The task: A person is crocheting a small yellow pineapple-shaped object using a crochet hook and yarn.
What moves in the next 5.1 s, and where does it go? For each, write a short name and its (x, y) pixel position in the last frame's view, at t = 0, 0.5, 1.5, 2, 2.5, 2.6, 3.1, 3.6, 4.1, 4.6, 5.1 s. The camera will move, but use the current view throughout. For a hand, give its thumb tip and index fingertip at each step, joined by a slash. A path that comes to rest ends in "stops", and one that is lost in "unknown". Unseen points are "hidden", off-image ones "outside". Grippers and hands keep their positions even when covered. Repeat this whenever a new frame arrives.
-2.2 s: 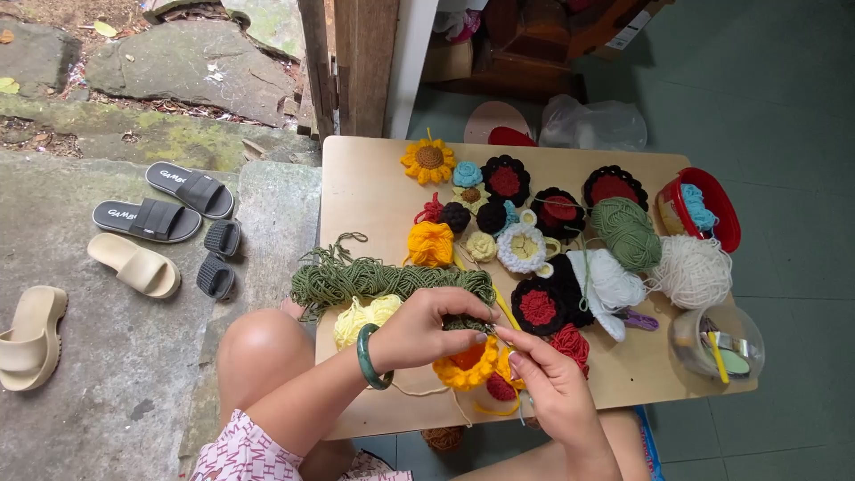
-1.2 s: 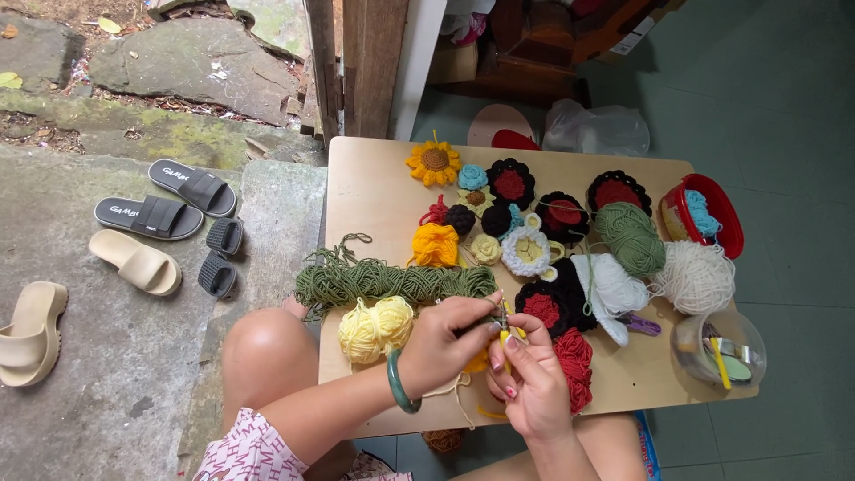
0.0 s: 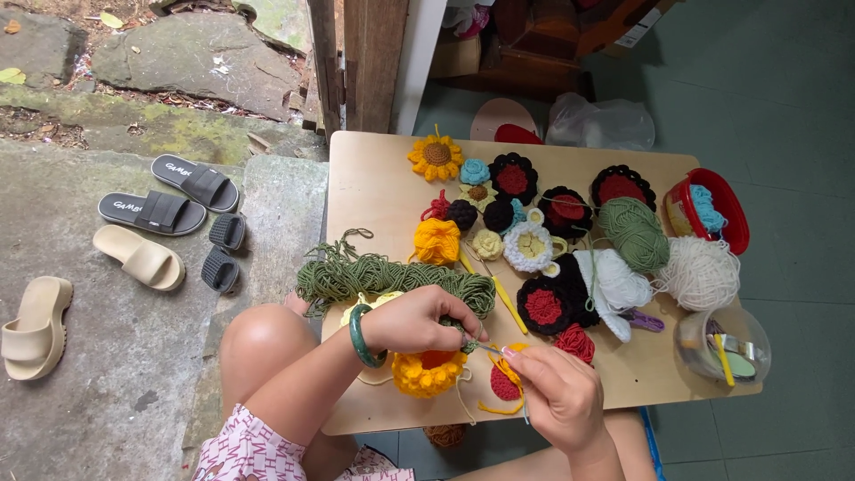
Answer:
yellow crocheted pineapple with green leaves: (430, 369) (479, 360) (479, 337) (466, 337) (460, 320) (460, 322) (463, 324) (463, 324) (466, 323) stops
yellow-handled crochet hook: (508, 351) (516, 344) (514, 345) (510, 339) (488, 348) (488, 350) (492, 348) (491, 352) (493, 350) (517, 347) (502, 346)
left hand: (454, 339)/(474, 345) (482, 343)/(502, 319) (494, 361)/(473, 335) (469, 337)/(480, 326) (457, 337)/(462, 330) (458, 340)/(460, 330) (462, 344)/(465, 334) (463, 342)/(464, 332) (466, 342)/(464, 334) stops
right hand: (521, 365)/(507, 356) (520, 349)/(519, 339) (509, 334)/(500, 320) (519, 338)/(509, 324) (503, 353)/(484, 335) (505, 355)/(482, 337) (502, 357)/(489, 333) (506, 360)/(484, 341) (509, 361)/(486, 339) (504, 358)/(486, 338) (501, 353)/(486, 340)

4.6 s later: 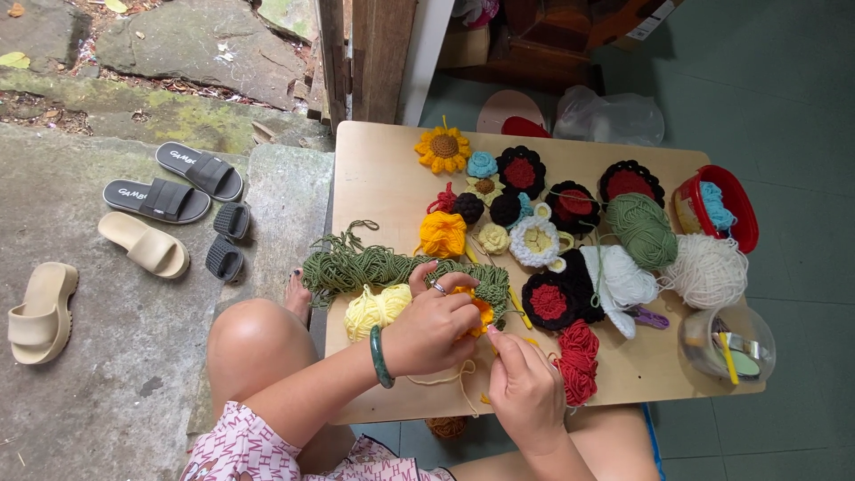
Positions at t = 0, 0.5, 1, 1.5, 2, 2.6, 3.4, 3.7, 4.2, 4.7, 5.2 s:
yellow crocheted pineapple with green leaves: (474, 314) (475, 313) (465, 328) (456, 330) (465, 339) (515, 356) (497, 292) (487, 302) stops
yellow-handled crochet hook: (521, 341) (506, 339) (513, 347) (516, 338) (507, 329) (552, 354) (527, 351) (518, 329) (514, 318) stops
left hand: (470, 331)/(467, 329) (469, 329)/(465, 331) (481, 299)/(484, 301) (519, 312)/(506, 312) (529, 301)/(501, 303) (508, 340)/(516, 339) (516, 320)/(517, 309) (509, 317)/(508, 292) (487, 312)/(498, 302) (497, 313)/(507, 306) (494, 316)/(504, 305)
right hand: (507, 351)/(490, 331) (504, 346)/(490, 333) (500, 346)/(512, 336) (500, 340)/(508, 334) (507, 345)/(502, 326) (559, 365)/(552, 344) (527, 329)/(531, 320) (519, 327)/(524, 313) (526, 327)/(511, 311) (519, 335)/(511, 315) (523, 332)/(508, 318)

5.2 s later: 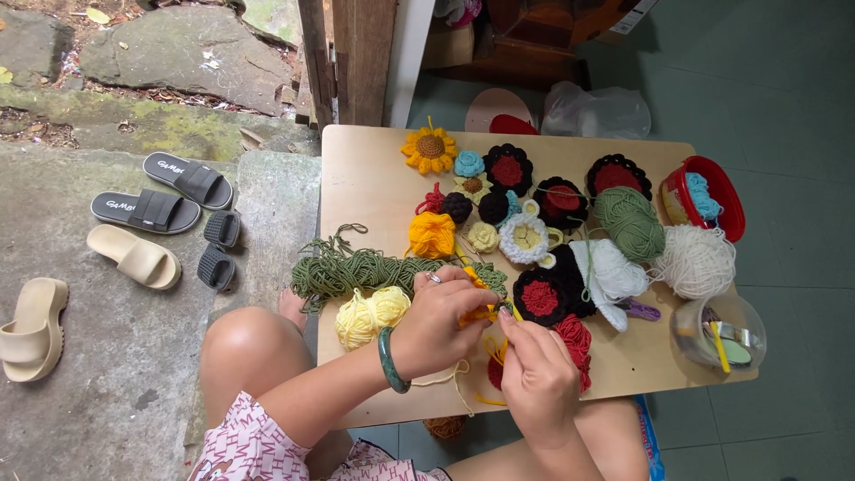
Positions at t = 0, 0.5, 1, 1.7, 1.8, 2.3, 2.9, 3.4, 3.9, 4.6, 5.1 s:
yellow crocheted pineapple with green leaves: (476, 302) (470, 316) (463, 327) (471, 331) (462, 333) (481, 313) (473, 302) (456, 307) (452, 311) (449, 331) (445, 337)
yellow-handled crochet hook: (512, 318) (493, 321) (490, 332) (505, 360) (503, 361) (510, 348) (506, 356) (500, 376) (488, 384) (479, 402) (460, 410)
left hand: (487, 315)/(496, 304) (460, 320)/(483, 317) (457, 325)/(488, 323) (463, 330)/(496, 334) (461, 332)/(493, 334) (490, 335)/(512, 304) (490, 340)/(492, 289) (475, 343)/(475, 320) (467, 360)/(454, 356) (449, 385)/(450, 366) (447, 382)/(435, 379)
right hand: (516, 330)/(501, 317) (517, 345)/(490, 319) (515, 348)/(488, 327) (513, 353)/(492, 336) (516, 357)/(492, 337) (516, 339)/(509, 334) (505, 347)/(500, 345) (495, 359)/(491, 349) (482, 367)/(483, 345) (476, 390)/(475, 364) (459, 404)/(462, 387)

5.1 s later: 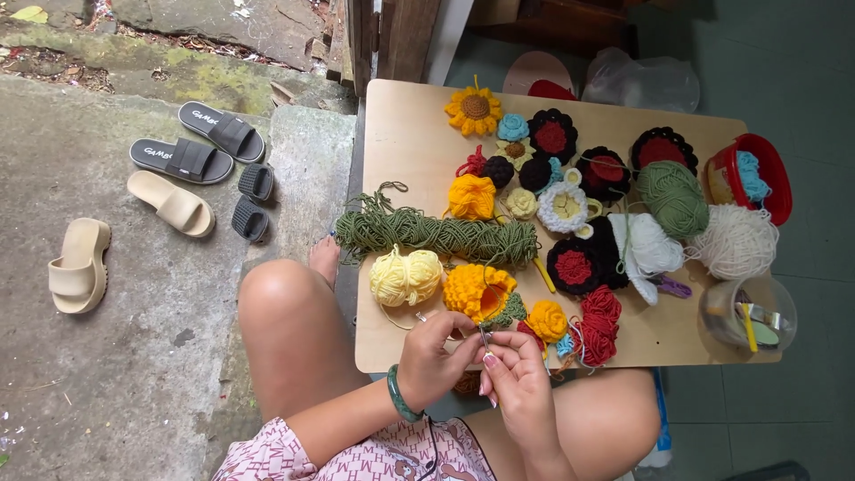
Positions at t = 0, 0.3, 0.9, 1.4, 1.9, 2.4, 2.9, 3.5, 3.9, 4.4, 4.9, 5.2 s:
yellow crocheted pineapple with green leaves: (481, 293) (486, 293) (485, 293) (488, 294) (494, 298) (502, 306) (510, 314) (522, 265) (520, 260) (524, 267) (514, 289) (515, 291)
yellow-handled crochet hook: (489, 362) (491, 361) (507, 351) (512, 343) (512, 345) (526, 347) (559, 353) (566, 311) (529, 305) (533, 326) (534, 333) (537, 333)
left hand: (480, 334)/(470, 331) (471, 334)/(473, 323) (475, 328)/(473, 323) (474, 326)/(471, 325) (474, 329)/(471, 325) (487, 328)/(468, 327) (469, 310)/(496, 313) (534, 283)/(522, 274) (529, 275)/(524, 269) (526, 294)/(512, 288) (526, 308)/(502, 304) (525, 308)/(502, 306)
right hand: (488, 356)/(492, 342) (492, 354)/(505, 345) (500, 351)/(508, 334) (512, 351)/(509, 343) (517, 357)/(510, 347) (528, 352)/(531, 347) (544, 354)/(561, 332) (554, 305)/(565, 296) (527, 291)/(531, 287) (554, 292)/(528, 301) (535, 308)/(532, 319) (536, 313)/(537, 324)

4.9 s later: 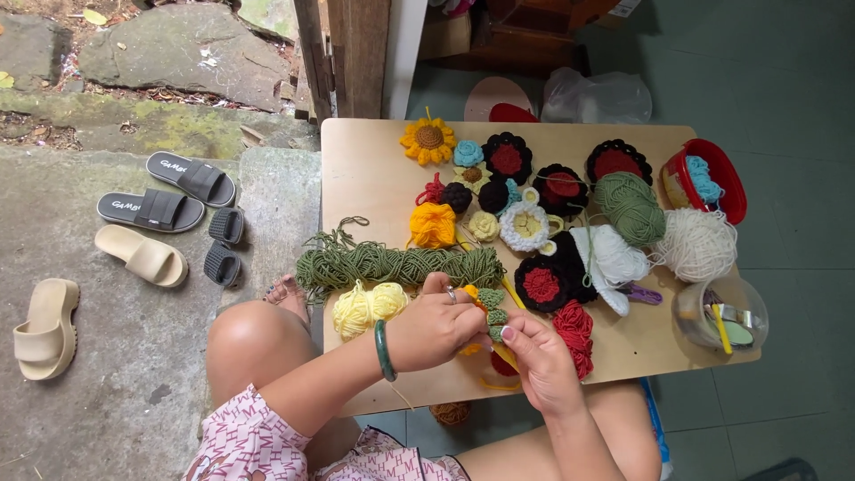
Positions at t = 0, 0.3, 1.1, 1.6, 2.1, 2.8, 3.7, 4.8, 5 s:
yellow crocheted pineapple with green leaves: (481, 314) (482, 315) (486, 318) (489, 324) (487, 315) (489, 317) (476, 328) (500, 320) (502, 315)
yellow-handled crochet hook: (506, 357) (509, 357) (519, 365) (522, 368) (532, 346) (514, 323) (518, 328) (525, 328) (525, 330)
left hand: (493, 333)/(469, 331) (492, 332)/(469, 333) (480, 323)/(474, 339) (492, 339)/(476, 345) (491, 335)/(476, 333) (478, 304)/(508, 281) (489, 314)/(468, 305) (493, 310)/(527, 273) (500, 309)/(533, 294)
right hand: (505, 331)/(503, 342) (505, 336)/(507, 347) (501, 347)/(510, 346) (509, 348)/(519, 355) (509, 333)/(510, 339) (518, 332)/(512, 300) (520, 336)/(513, 308) (530, 338)/(524, 309) (528, 334)/(522, 311)

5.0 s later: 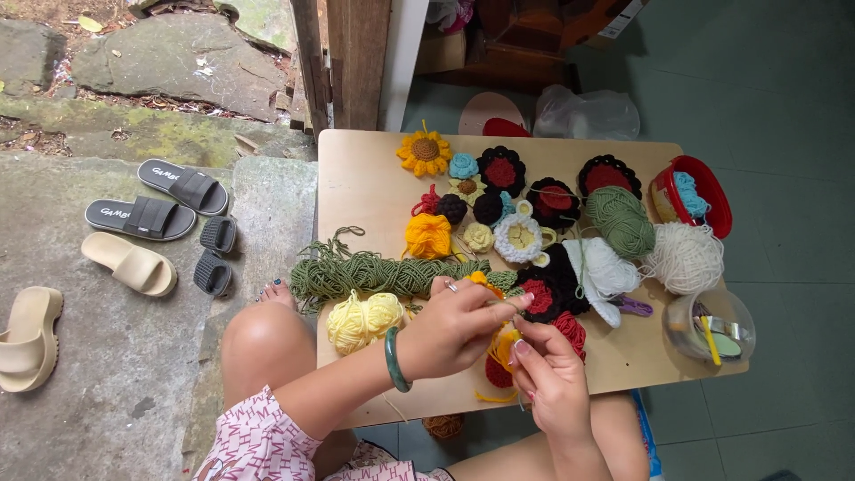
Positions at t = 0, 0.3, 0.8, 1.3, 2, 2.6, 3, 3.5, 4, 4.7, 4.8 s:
yellow crocheted pineapple with green leaves: (496, 326) (491, 329) (461, 352) (444, 354) (449, 364) (486, 335) (463, 347) (465, 350) (481, 361) (471, 379) (470, 381)
yellow-handled crochet hook: (518, 341) (521, 338) (522, 337) (519, 341) (503, 347) (511, 340) (498, 347) (497, 340) (515, 347) (495, 349) (499, 350)
left hand: (494, 320)/(527, 305) (510, 331)/(522, 290) (482, 329)/(509, 293) (468, 322)/(497, 306) (476, 341)/(492, 335) (476, 315)/(506, 297) (468, 331)/(505, 314) (475, 335)/(510, 304) (476, 337)/(506, 321) (478, 336)/(499, 329) (482, 336)/(503, 329)
right hand: (521, 346)/(515, 322) (529, 350)/(529, 332) (520, 348)/(521, 331) (524, 350)/(522, 342) (508, 359)/(494, 330) (517, 352)/(507, 322) (504, 354)/(491, 332) (507, 355)/(488, 331) (519, 359)/(521, 331) (508, 375)/(495, 351) (509, 377)/(497, 353)

